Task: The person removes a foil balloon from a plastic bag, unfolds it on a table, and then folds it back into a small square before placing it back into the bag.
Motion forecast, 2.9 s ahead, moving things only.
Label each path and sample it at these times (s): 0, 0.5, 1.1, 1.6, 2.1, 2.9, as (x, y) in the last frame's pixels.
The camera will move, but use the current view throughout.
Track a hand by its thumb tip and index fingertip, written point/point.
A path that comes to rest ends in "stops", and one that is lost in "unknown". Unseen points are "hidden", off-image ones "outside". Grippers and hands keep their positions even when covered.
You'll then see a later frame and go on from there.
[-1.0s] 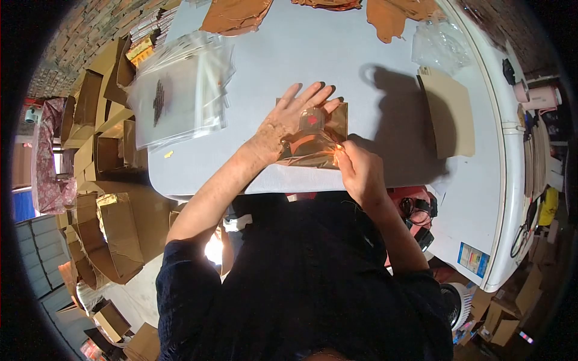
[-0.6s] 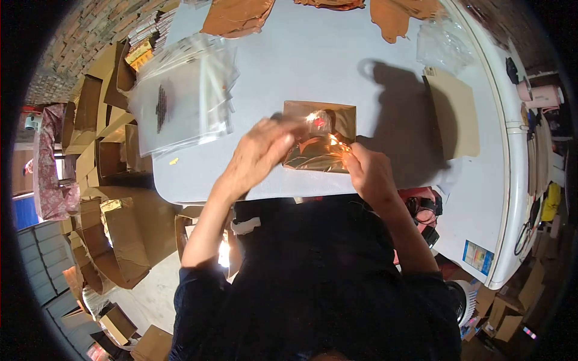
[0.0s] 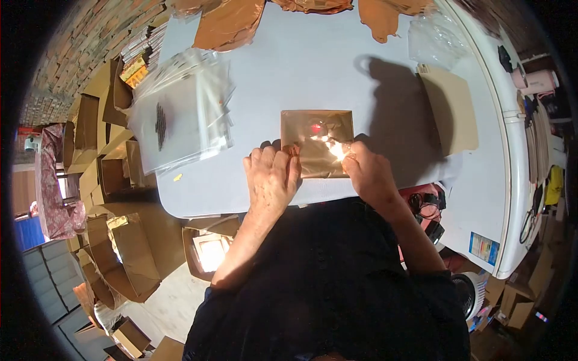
left hand: (294, 159)/(288, 161) (324, 177)/(318, 153) (339, 189)/(332, 145) (332, 184)/(329, 146) (314, 131)/(300, 98) (308, 147)/(301, 141)
right hand: (346, 157)/(352, 156) (343, 159)/(351, 155) (350, 163)/(353, 149) (327, 200)/(339, 158) (328, 204)/(338, 158) (324, 205)/(336, 157)

